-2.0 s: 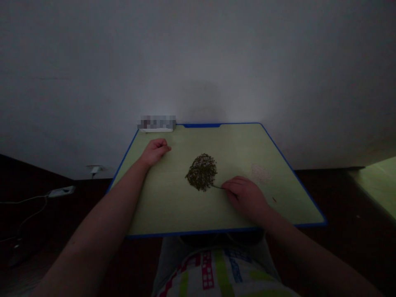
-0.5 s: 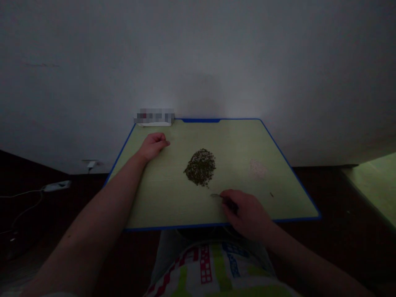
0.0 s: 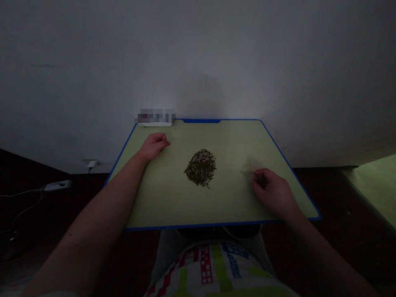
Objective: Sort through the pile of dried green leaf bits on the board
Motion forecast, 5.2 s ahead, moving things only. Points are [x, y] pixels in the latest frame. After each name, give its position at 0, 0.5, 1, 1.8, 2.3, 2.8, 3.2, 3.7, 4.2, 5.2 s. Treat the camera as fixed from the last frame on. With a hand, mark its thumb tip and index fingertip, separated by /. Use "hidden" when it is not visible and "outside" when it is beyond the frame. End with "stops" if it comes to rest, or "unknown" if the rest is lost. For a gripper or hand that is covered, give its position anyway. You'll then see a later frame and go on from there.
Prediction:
small knife with dark handle: [254, 174] [230, 177] [219, 181] [210, 206] [210, 212] [207, 212] [210, 216] [221, 191] stops
right hand: [253, 181]/[253, 177] [235, 182]/[231, 177] [225, 184]/[218, 181] [215, 211]/[207, 206] [216, 215]/[206, 212] [214, 215]/[204, 212] [216, 218]/[206, 216] [224, 196]/[217, 191] [223, 192]/[216, 187] [224, 193]/[217, 189]

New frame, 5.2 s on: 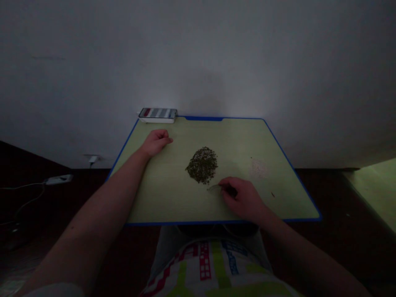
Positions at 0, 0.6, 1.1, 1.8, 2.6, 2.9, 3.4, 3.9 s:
small knife with dark handle: [221, 187] [225, 180] [227, 173] [223, 171] [227, 180] [228, 184] [233, 182] [232, 164]
right hand: [225, 191]/[219, 187] [229, 186]/[222, 180] [231, 179]/[225, 173] [227, 177]/[221, 171] [231, 184]/[224, 179] [232, 188]/[226, 184] [236, 186]/[232, 181] [236, 168]/[232, 163]

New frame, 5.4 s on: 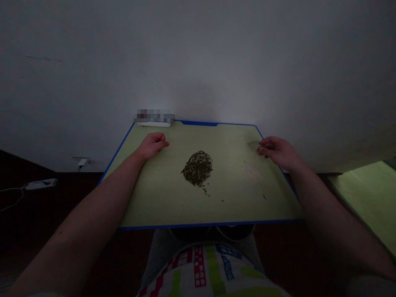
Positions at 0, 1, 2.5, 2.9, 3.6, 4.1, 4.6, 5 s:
small knife with dark handle: [259, 144] [234, 145] [228, 155] [233, 158] [242, 160] [228, 172] [274, 147] [258, 165]
right hand: [257, 149]/[259, 146] [232, 150]/[237, 144] [227, 162]/[229, 156] [234, 166]/[235, 159] [243, 168]/[244, 162] [232, 182]/[232, 177] [273, 154]/[272, 151] [259, 168]/[255, 168]

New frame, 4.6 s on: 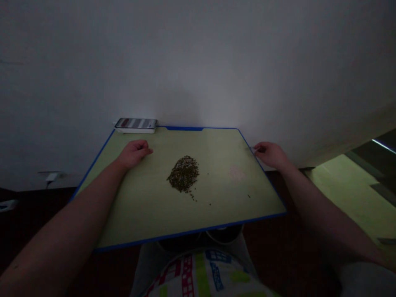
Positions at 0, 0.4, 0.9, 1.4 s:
small knife with dark handle: [254, 149] [242, 167] [216, 166] [211, 188]
right hand: [254, 156]/[253, 153] [243, 170]/[239, 170] [219, 170]/[216, 170] [213, 190]/[208, 191]

